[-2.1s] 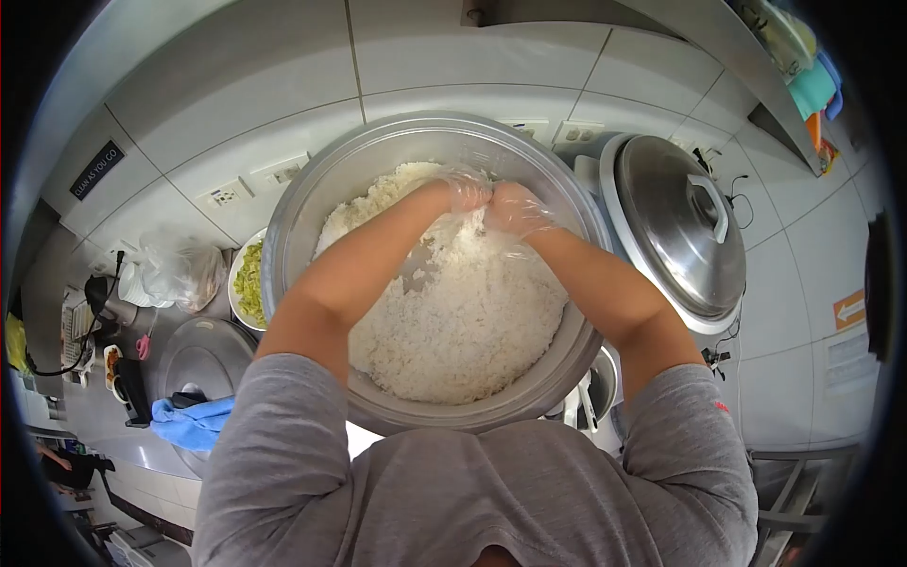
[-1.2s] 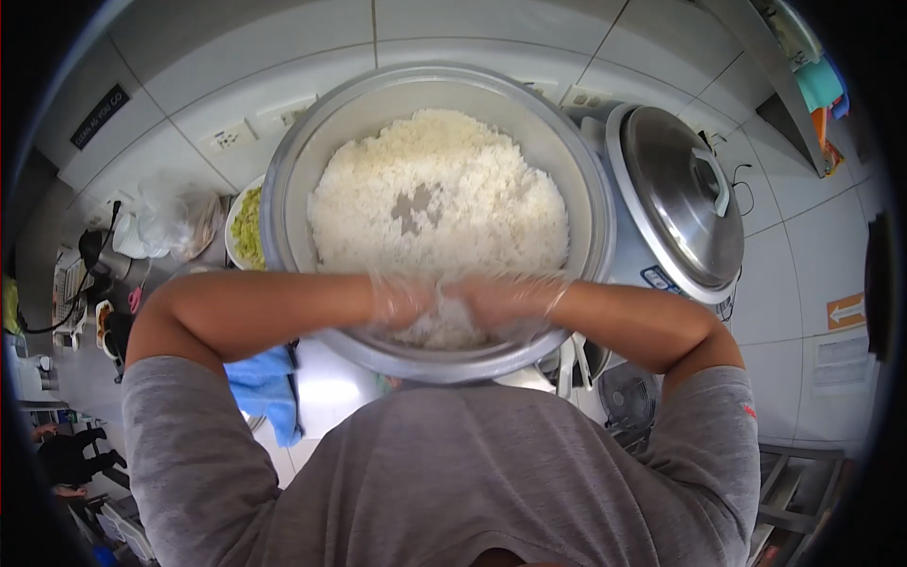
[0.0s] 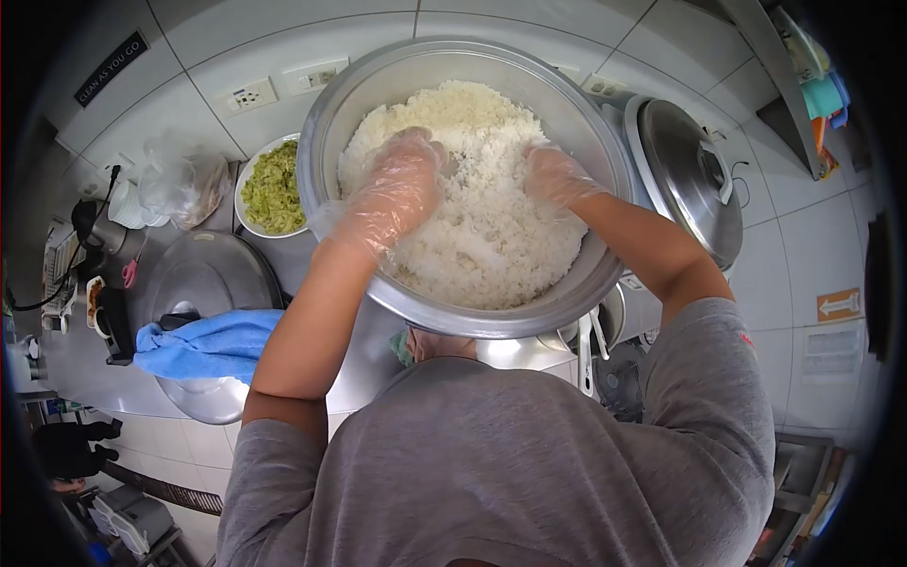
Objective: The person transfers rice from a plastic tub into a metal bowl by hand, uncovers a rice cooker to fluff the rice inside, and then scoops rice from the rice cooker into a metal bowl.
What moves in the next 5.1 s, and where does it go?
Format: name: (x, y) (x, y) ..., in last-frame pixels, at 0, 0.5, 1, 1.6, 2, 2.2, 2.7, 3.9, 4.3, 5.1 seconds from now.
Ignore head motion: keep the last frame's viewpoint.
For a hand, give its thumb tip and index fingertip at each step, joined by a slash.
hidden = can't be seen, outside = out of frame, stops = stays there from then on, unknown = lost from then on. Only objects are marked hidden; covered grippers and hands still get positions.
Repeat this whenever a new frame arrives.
cooked white rice: (471, 201) (467, 197) (464, 199) (467, 208) (460, 199) (459, 204) (467, 202) (458, 222) (458, 222) hidden
left hand: (434, 177)/(435, 160) (421, 178)/(422, 163) (410, 178)/(404, 153) (401, 165)/(392, 145) (401, 166)/(391, 143) (403, 166)/(393, 144) (402, 162)/(390, 142) (408, 154)/(397, 144) (299, 437)/(307, 438) outside
right hand: (537, 181)/(530, 153) (438, 264)/(434, 222) (518, 188)/(484, 151) (478, 160)/(488, 145) (474, 225)/(469, 200) (572, 246)/(530, 190) (553, 199)/(531, 175) (538, 219)/(534, 193) (306, 461)/(272, 418) (276, 446)/(279, 439)

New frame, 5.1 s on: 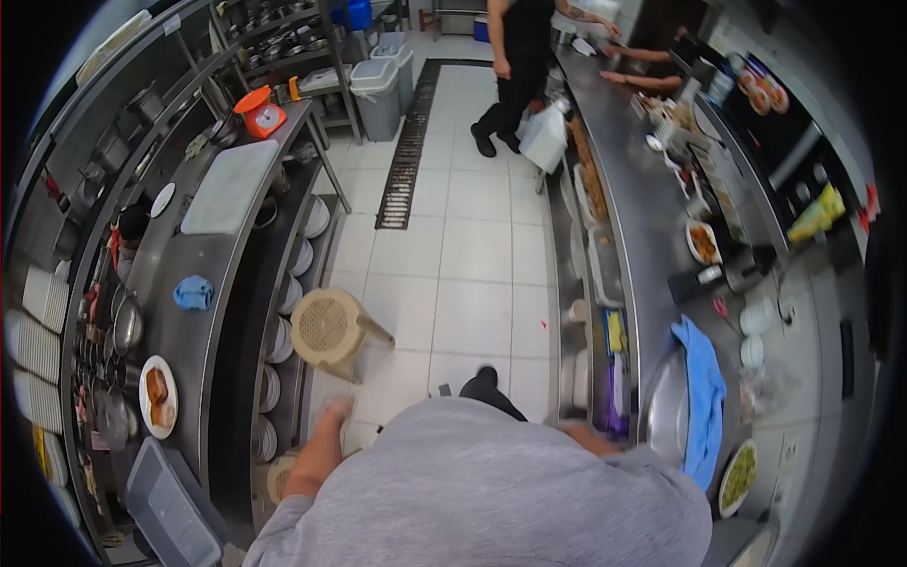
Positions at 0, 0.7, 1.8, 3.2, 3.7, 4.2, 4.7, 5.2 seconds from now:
small steel bowl: hidden (251, 62) (251, 62) (250, 55) (259, 74) (427, 79) (535, 136) (475, 273)
left hand: (354, 399)/(350, 399) (332, 209)/(334, 217) (274, 44)/(269, 49) (260, 44)/(260, 44) (258, 76)/(260, 79) (421, 64)/(423, 66) (537, 119)/(535, 115) (499, 274)/(517, 267)
right hand: (556, 432)/(558, 433) (424, 113)/(424, 116) (372, 51)/(373, 52) (371, 55)/(374, 57) (386, 61)/(388, 64) (431, 141)/(433, 146) (414, 193)/(414, 198) (352, 245)/(352, 246)

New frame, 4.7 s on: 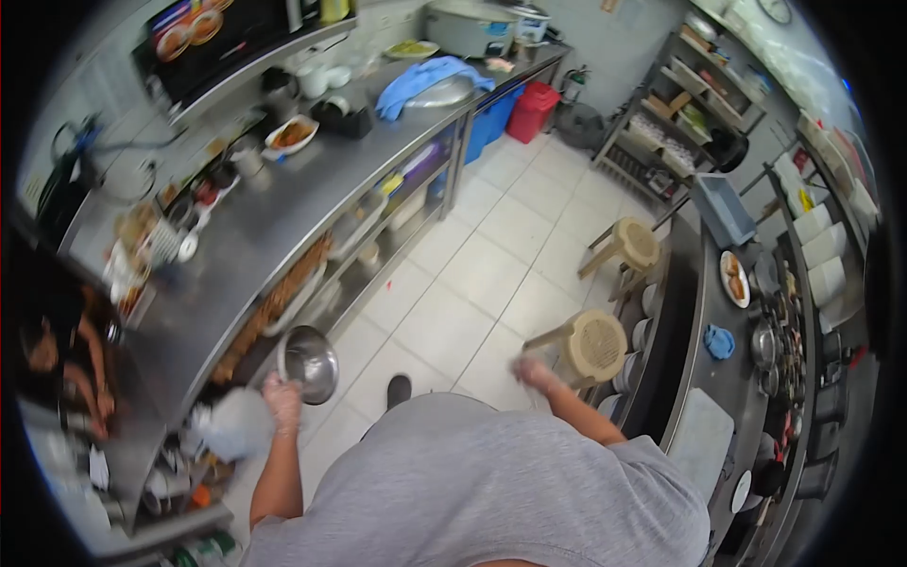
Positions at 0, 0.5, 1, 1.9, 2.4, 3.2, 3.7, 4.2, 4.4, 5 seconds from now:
small steel bowl: (308, 364) (556, 169) (493, 46) (455, 2) outside (453, 13) (460, 10) (460, 10) (462, 10) (459, 18)
cooked white rice: hidden (474, 14) (474, 14) (482, 20) (483, 16) (480, 34) (480, 32) (479, 28) (479, 22) (484, 21)
left hand: (286, 378)/(284, 383) (543, 159)/(527, 158) (483, 41)/(478, 45) outside outside (460, 7)/(442, 11) (464, 5)/(444, 9) (464, 5)/(446, 7) (463, 5)/(449, 5) (458, 10)/(441, 16)
right hand: (511, 370)/(511, 368) (578, 361)/(576, 364) (557, 54)/(552, 59) (473, 20)/(464, 25) (492, 19)/(484, 29) (484, 18)/(482, 22) (489, 28)/(484, 31) (488, 23)/(483, 32) (482, 3)/(477, 11) outside

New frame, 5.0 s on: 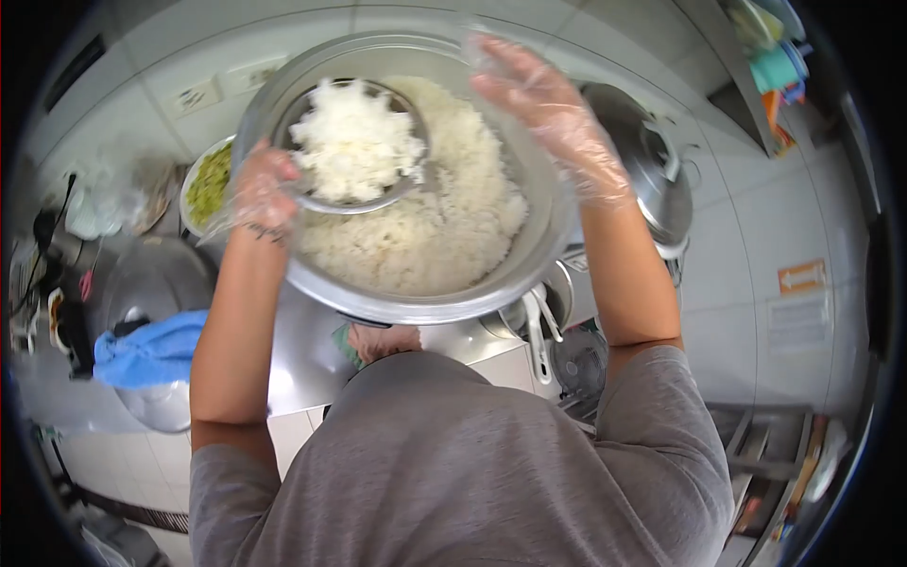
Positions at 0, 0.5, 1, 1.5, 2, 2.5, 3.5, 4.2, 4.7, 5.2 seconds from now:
small steel bowl: (353, 147) (416, 111) (671, 130) (489, 47) (316, 82) (313, 85) (365, 121) (315, 100) (287, 81) (287, 81)
steel rice cooker lid with white handle: (645, 163) (628, 161) (692, 155) (642, 174) (635, 166) (628, 155) stops
cooked white rice: (422, 213) (422, 213) (422, 213) (422, 213) (422, 213) (404, 186) (406, 213) (394, 214) (386, 209) (399, 200)
left hand: (288, 153)/(266, 139) (348, 103)/(340, 79) (657, 120)/(672, 110) (450, 41)/(447, 40) (259, 111)/(248, 99) (258, 105)/(224, 83) (303, 127)/(302, 113) (252, 114)/(243, 104) (242, 115)/(214, 112) (237, 109)/(217, 103)
right hand: (475, 80)/(477, 43) (668, 145)/(671, 140) (736, 151)/(735, 146) (683, 150)/(680, 148) (643, 118)/(653, 103) (314, 264)/(304, 241) (329, 110)/(338, 74) (376, 100)/(381, 95) (313, 129)/(301, 109) (304, 175)/(303, 149)

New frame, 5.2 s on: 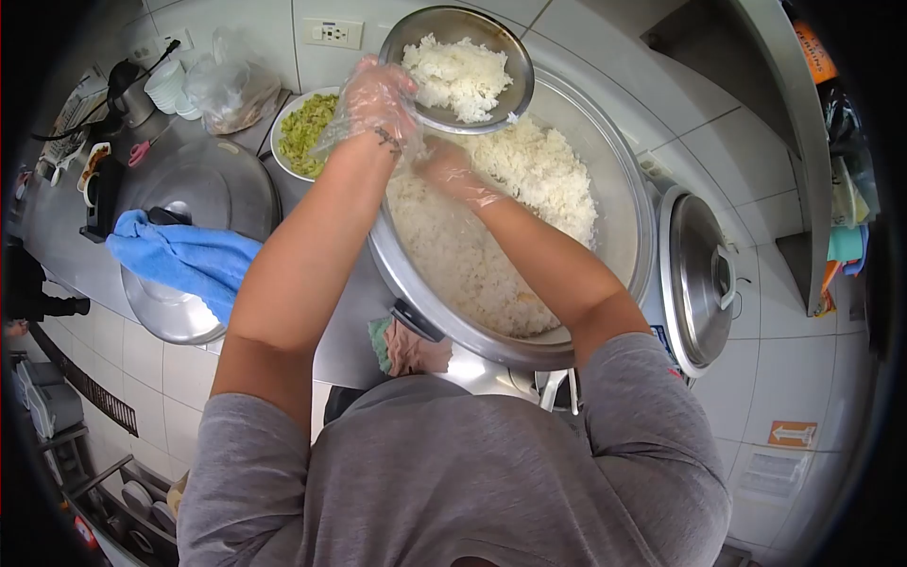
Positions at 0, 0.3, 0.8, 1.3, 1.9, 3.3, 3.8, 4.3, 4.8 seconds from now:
small steel bowl: (456, 69) (461, 73) (479, 115) (494, 134) (490, 136) (503, 80) (497, 79) (492, 87) (505, 114)
cooked white rice: (489, 227) (500, 214) (503, 236) (499, 242) (494, 245) (488, 231) (495, 212) (501, 215) (500, 233)
left hand: (399, 69)/(375, 51) (402, 66)/(384, 47) (435, 91)/(431, 67) (439, 105)/(436, 96) (439, 107)/(434, 94) (453, 57)/(451, 54) (446, 53)/(447, 51) (442, 54)/(441, 55) (460, 92)/(455, 98)
right hand: (418, 162)/(425, 137) (406, 238)/(397, 210) (515, 202)/(500, 200) (578, 191)/(576, 151) (544, 191)/(535, 163) (443, 145)/(440, 126) (389, 201)/(394, 165) (399, 202)/(392, 173) (558, 159)/(572, 130)

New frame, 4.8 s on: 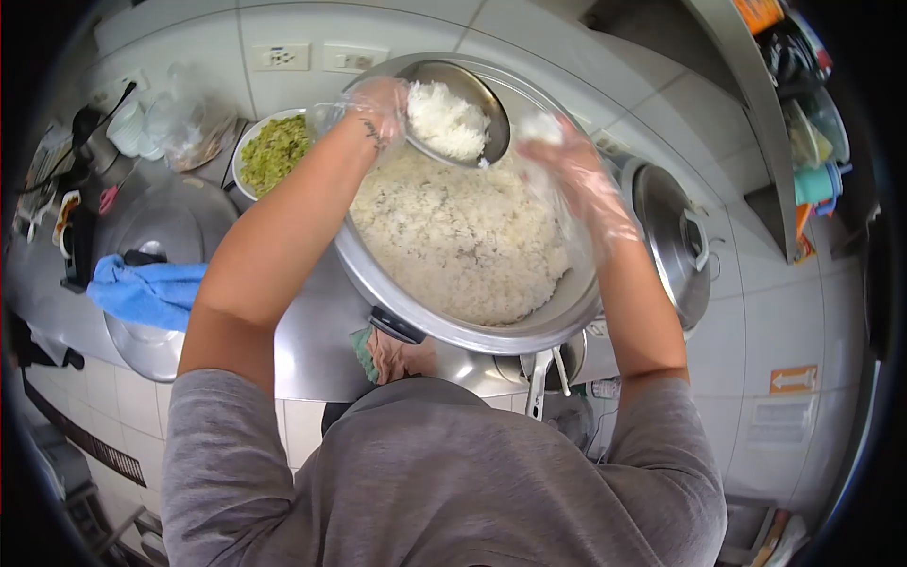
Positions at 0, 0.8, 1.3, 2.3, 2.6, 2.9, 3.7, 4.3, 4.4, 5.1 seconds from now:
small steel bowl: (453, 113) (453, 116) (453, 115) (428, 116) (427, 117) (425, 118) (418, 85) (416, 79) stops
cooked white rice: (461, 227) (453, 229) (451, 229) (448, 222) (452, 221) (452, 219) (467, 211) (441, 224) stops
left hand: (408, 99)/(404, 105) (389, 92)/(389, 92) (390, 77)/(400, 77) (352, 91)/(357, 82) (353, 85)/(352, 78) (348, 88)/(347, 76) (357, 84)/(353, 72) (359, 85)/(348, 65) stops
right hand: (506, 147)/(518, 118) (534, 301)/(520, 250) (531, 256)/(520, 238) (480, 290)/(450, 260) (466, 295)/(434, 266) (456, 291)/(424, 256) (418, 271)/(399, 249) (447, 131)/(452, 120) (453, 121)/(455, 117) (400, 110)/(409, 82)

